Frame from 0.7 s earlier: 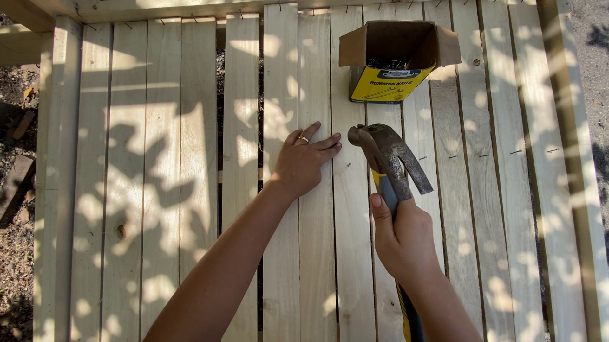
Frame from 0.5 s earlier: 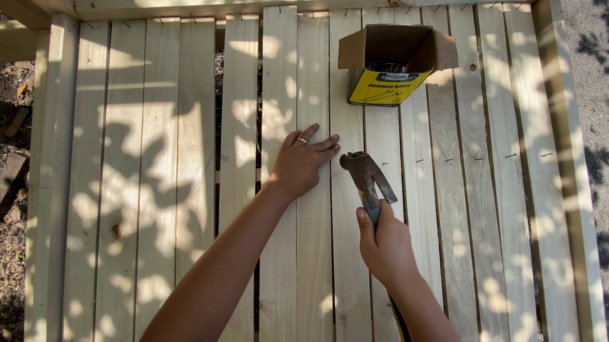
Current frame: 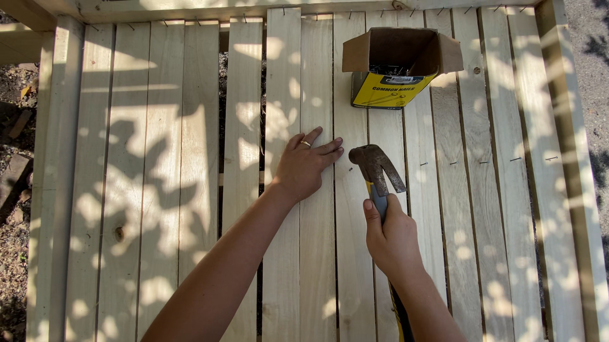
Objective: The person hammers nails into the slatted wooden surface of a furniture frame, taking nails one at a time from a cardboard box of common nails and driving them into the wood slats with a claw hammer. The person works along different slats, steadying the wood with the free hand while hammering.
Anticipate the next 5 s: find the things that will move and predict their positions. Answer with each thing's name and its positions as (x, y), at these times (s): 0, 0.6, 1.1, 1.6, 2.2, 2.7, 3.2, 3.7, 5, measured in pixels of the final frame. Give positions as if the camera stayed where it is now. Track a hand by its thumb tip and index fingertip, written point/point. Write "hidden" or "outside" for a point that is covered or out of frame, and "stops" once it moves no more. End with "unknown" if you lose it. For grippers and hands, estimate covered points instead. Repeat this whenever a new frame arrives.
claw hammer with yellow and black handle: (380, 201) (386, 172) (385, 172) (385, 178) (387, 171) stops
yellow cardboard box of nails: (399, 67) (397, 72) (376, 101) (361, 106) (376, 105) (370, 93) stops
small dark nail: hidden hidden hidden hidden hidden (269, 128) (280, 153) (296, 154) (310, 167)
left hand: (313, 166)/(340, 152) (377, 91)/(386, 79) (373, 100)/(380, 94) (359, 104)/(365, 102) (380, 84)/(395, 83) (280, 128)/(281, 122) (287, 155)/(291, 148) (302, 158)/(303, 155) (313, 169)/(309, 167)
right hand: (368, 198)/(375, 207) (376, 172)/(380, 188) (374, 172)/(378, 189) (376, 177)/(378, 193) (376, 172)/(381, 188) (375, 168)/(379, 184) stops

